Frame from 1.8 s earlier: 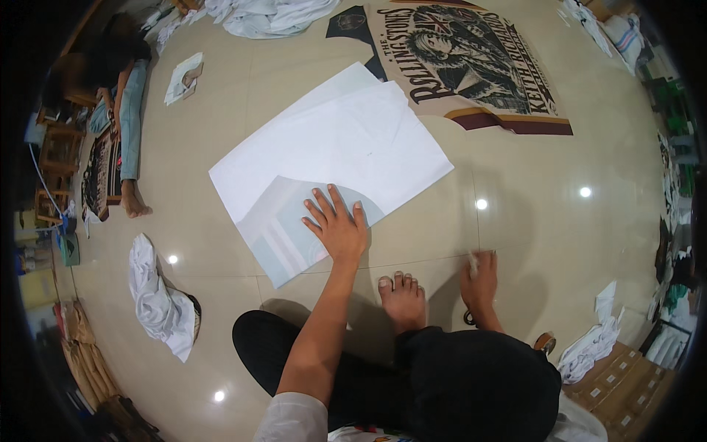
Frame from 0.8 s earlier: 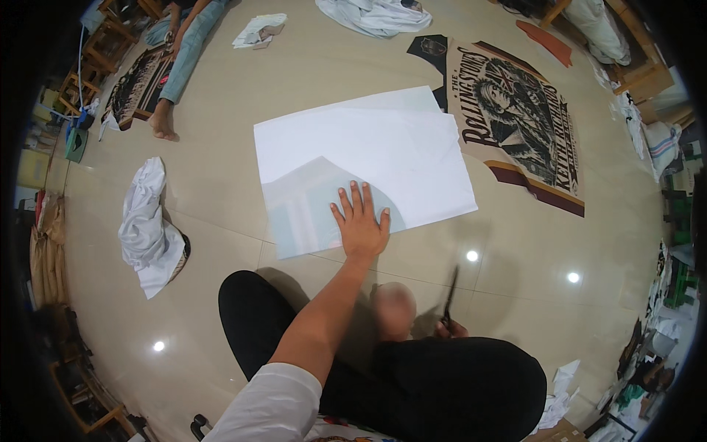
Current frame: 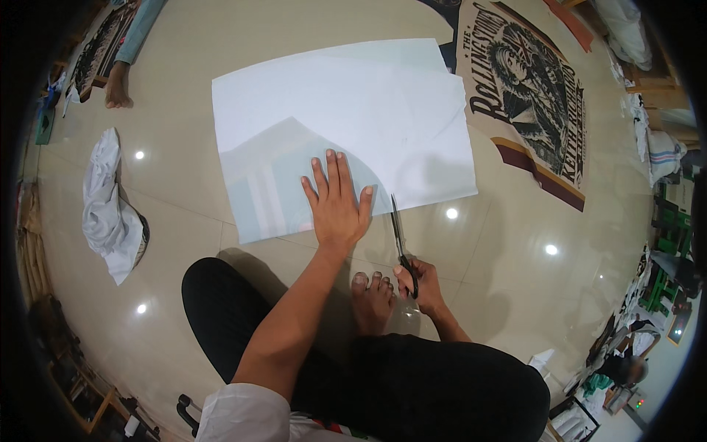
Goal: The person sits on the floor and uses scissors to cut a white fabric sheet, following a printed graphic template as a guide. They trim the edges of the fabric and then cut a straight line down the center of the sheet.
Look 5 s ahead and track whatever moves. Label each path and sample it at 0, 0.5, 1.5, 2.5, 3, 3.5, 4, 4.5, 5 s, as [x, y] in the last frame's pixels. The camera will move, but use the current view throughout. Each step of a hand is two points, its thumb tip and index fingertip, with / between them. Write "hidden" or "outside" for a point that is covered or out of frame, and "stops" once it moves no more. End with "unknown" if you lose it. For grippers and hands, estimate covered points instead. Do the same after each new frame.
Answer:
black-handled scissors: [400, 243] [400, 242] [400, 238] [401, 227] [403, 225] [403, 220] [403, 219] [403, 210] [405, 209]
right hand: [394, 267]/[400, 277] [392, 265]/[401, 278] [395, 260]/[402, 272] [398, 251]/[404, 260] [401, 250]/[411, 259] [400, 243]/[412, 252] [404, 247]/[415, 255] [404, 235]/[417, 244] [410, 235]/[423, 243]

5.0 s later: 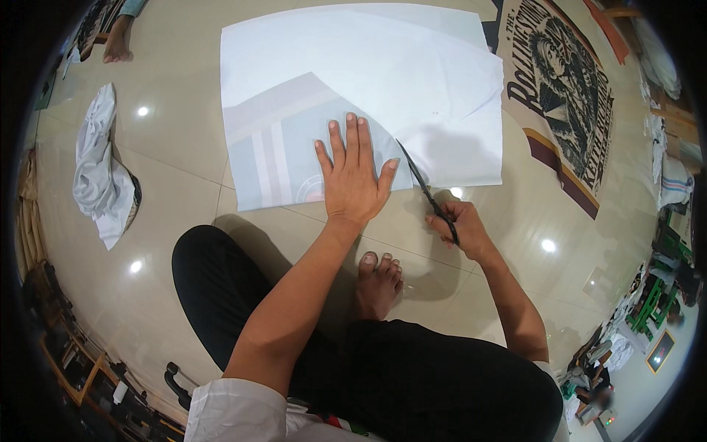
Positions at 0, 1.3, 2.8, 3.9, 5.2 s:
black-handled scissors: [424, 188] [422, 167] [414, 152] [409, 145] [401, 136]
right hand: [426, 217]/[438, 227] [426, 198]/[442, 205] [417, 178]/[438, 187] [415, 172]/[437, 179] [410, 163]/[432, 169]

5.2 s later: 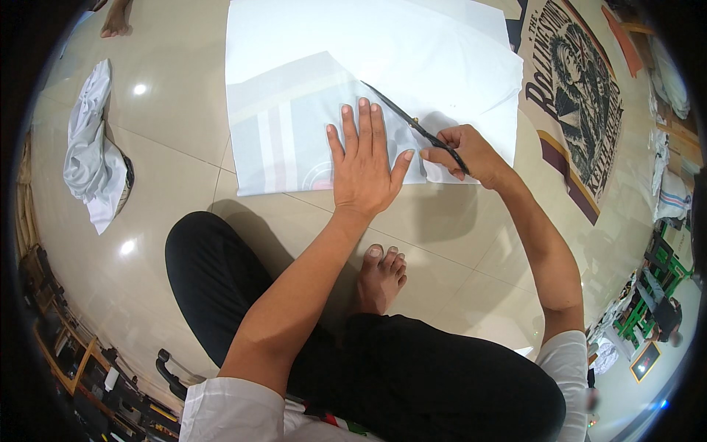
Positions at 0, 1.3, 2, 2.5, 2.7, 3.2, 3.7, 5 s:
black-handled scissors: [416, 126] [399, 113] [391, 105] [388, 107] [383, 102] [381, 102] [375, 94] [369, 91]
right hand: [423, 156]/[445, 163] [401, 139]/[426, 148] [394, 130]/[420, 142] [390, 133]/[416, 144] [384, 128]/[411, 139] [380, 129]/[405, 139] [376, 122]/[401, 131] [372, 117]/[396, 130]

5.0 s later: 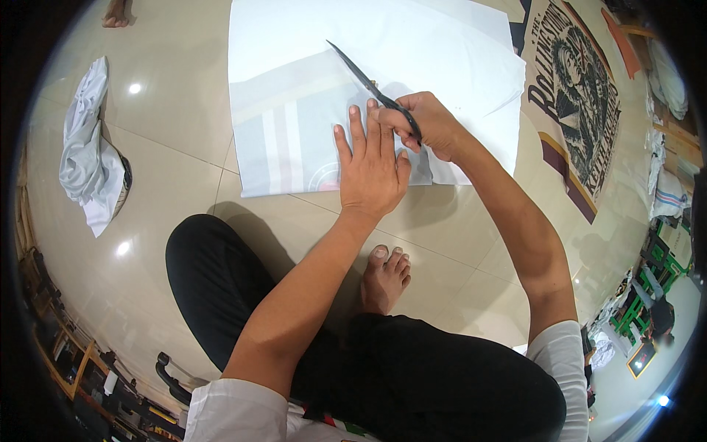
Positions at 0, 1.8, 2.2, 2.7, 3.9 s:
black-handled scissors: [376, 92] [499, 94] [500, 172] [484, 178] [442, 53]
white fabric sheet with faint print: [373, 84] [382, 89] [404, 120] [401, 148] [421, 126]
left hand: [401, 155]/[382, 113] [401, 162]/[377, 114] [365, 225]/[376, 176] [347, 167]/[344, 125] [354, 116]/[342, 81]
right hand: [378, 118]/[402, 131] [500, 119]/[511, 114] [500, 191]/[508, 188] [475, 200]/[496, 193] [449, 80]/[472, 71]

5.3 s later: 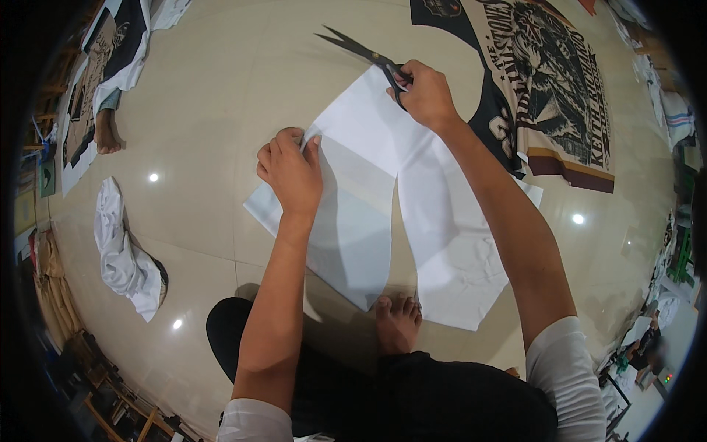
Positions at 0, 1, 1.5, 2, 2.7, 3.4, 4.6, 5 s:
black-handled scissors: [376, 59] [371, 52] [366, 55] [366, 55] [368, 52] [440, 222] [428, 197] [427, 196]
left hand: [315, 140]/[297, 135] [338, 140]/[320, 114] [373, 170]/[348, 137] [362, 181]/[330, 149] [374, 187]/[337, 152] [374, 185]/[331, 154] unknown
right hand: [388, 91]/[403, 77] [391, 88]/[394, 70] [389, 87]/[394, 69] [388, 87]/[392, 68] [386, 82]/[396, 64] [445, 251]/[460, 255] [434, 224]/[454, 229] [433, 224]/[456, 228]

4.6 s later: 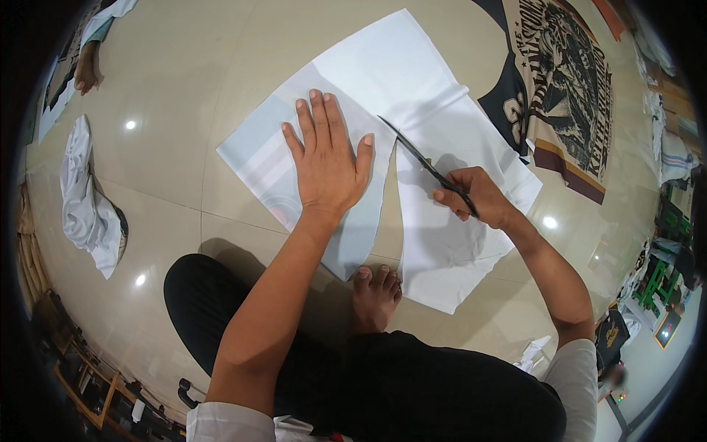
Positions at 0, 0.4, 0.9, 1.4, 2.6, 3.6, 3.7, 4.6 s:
black-handled scissors: [428, 165] [427, 164] [429, 166] [418, 155] [409, 147] [399, 136] [397, 134] [390, 127]
right hand: [430, 195]/[450, 204] [430, 195]/[451, 204] [433, 196]/[454, 205] [422, 186]/[448, 197] [415, 179]/[437, 187] [406, 170]/[427, 176] [403, 167]/[425, 174] [396, 161]/[419, 167]

